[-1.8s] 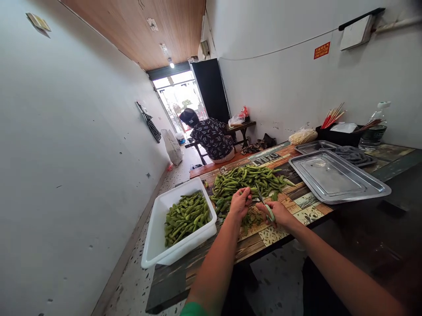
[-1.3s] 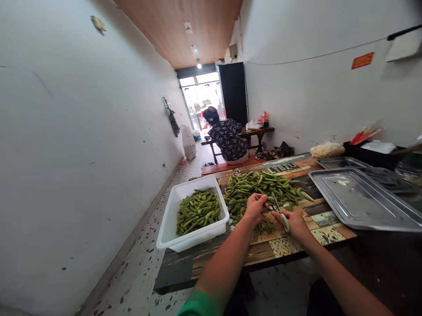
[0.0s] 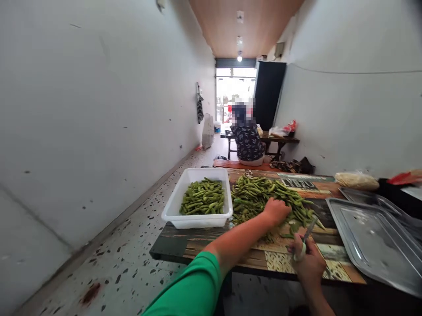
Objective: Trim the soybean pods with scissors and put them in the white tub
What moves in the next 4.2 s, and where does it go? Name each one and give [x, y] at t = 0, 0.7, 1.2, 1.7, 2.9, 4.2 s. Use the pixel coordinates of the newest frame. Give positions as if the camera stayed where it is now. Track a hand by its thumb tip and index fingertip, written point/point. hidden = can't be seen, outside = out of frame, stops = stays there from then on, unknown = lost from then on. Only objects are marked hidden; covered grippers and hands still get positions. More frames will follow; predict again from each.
scissors with pale green handles: [304, 241] [290, 232] [281, 226] [285, 228] [286, 235] [296, 239]
left hand: [286, 212]/[285, 215] [274, 205]/[275, 210] [272, 207]/[276, 208] [278, 214]/[279, 218] [278, 209]/[269, 211] [277, 218]/[278, 217]

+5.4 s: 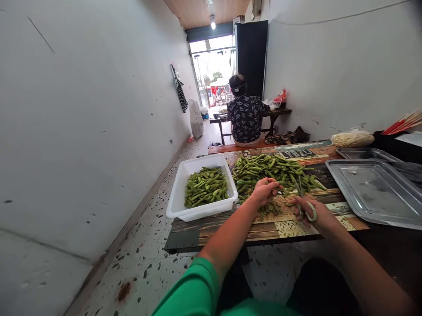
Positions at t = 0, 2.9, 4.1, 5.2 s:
scissors with pale green handles: [302, 198] [325, 200] [296, 199] [328, 204]
left hand: [280, 182]/[274, 182] [281, 185]/[279, 188] [293, 190]/[282, 192] [280, 180]/[276, 183]
right hand: [293, 197]/[293, 206] [313, 198]/[314, 203] [285, 201]/[298, 212] [319, 199]/[316, 207]

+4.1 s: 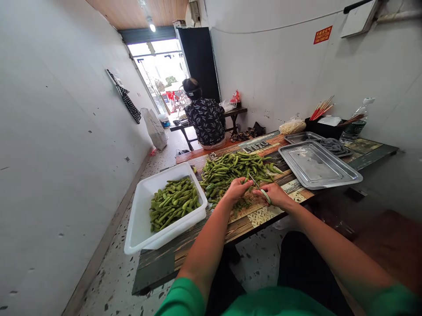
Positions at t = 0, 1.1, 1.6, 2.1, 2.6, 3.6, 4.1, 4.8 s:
scissors with pale green handles: [260, 189] [284, 185] [289, 186] [274, 193] [263, 193] [260, 189] [263, 187] [286, 185]
handful of green soybean pods: hidden hidden hidden [252, 181] [250, 185] [237, 178] [240, 180] hidden
left hand: [256, 181]/[248, 185] [244, 175]/[242, 178] [268, 182]/[266, 182] [256, 184]/[258, 180] [255, 188]/[256, 184] [247, 173]/[241, 178] [250, 174]/[244, 180] [235, 180]/[234, 176]
right hand: [251, 193]/[264, 199] [276, 183]/[277, 190] [281, 182]/[281, 190] [265, 196]/[272, 200] [257, 197]/[263, 202] [252, 187]/[253, 196] [254, 183]/[257, 193] [281, 180]/[276, 189]

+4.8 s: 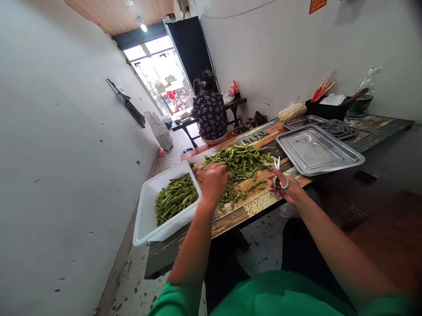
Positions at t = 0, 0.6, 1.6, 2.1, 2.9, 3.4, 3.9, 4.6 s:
scissors with pale green handles: [278, 174] [269, 185] [273, 179] [259, 182] [254, 182] [253, 181] [273, 175] [265, 180]
left hand: [227, 173]/[227, 169] [251, 177]/[252, 179] [253, 175]/[254, 176] [244, 172]/[245, 173] [240, 170]/[237, 171] [241, 172]/[237, 171] [252, 173]/[252, 174] [247, 174]/[248, 174]
right hand: [273, 169]/[270, 178] [259, 187]/[265, 193] [263, 180]/[269, 186] [250, 186]/[260, 191] [245, 184]/[252, 190] [244, 182]/[253, 190] [264, 177]/[268, 182] [256, 183]/[264, 188]

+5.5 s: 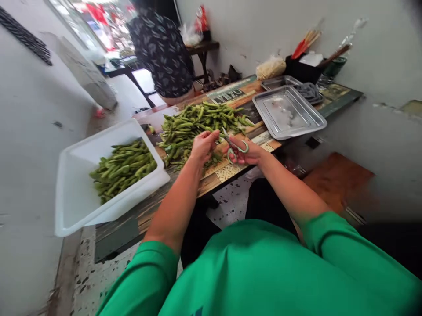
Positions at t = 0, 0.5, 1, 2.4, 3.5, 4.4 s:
scissors with pale green handles: [231, 145] [236, 147] [236, 144] [258, 132] [232, 148] [230, 145]
handful of green soybean pods: [218, 136] [220, 136] [223, 137] hidden [218, 140] [209, 137]
left hand: [221, 130]/[215, 137] [220, 130]/[217, 139] [225, 135]/[228, 141] unknown
right hand: [229, 135]/[225, 152] [228, 138]/[229, 151] [226, 149]/[237, 153] [256, 128]/[250, 136] [224, 153]/[227, 154] [221, 150]/[231, 154]

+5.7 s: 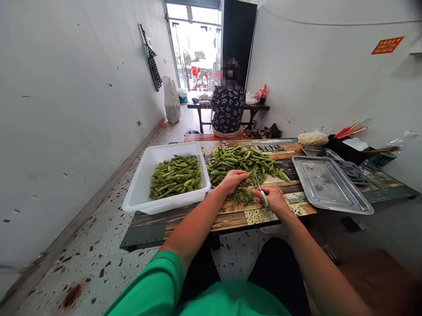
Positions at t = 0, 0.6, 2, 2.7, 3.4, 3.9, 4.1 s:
scissors with pale green handles: [261, 190] [261, 190] [270, 194] [269, 191] [267, 190] [275, 194] [275, 196]
right hand: [251, 193]/[255, 196] [251, 192]/[257, 199] [259, 196]/[264, 200] [259, 192]/[265, 200] [257, 190]/[261, 197] [267, 191]/[269, 199] [266, 192]/[267, 199]

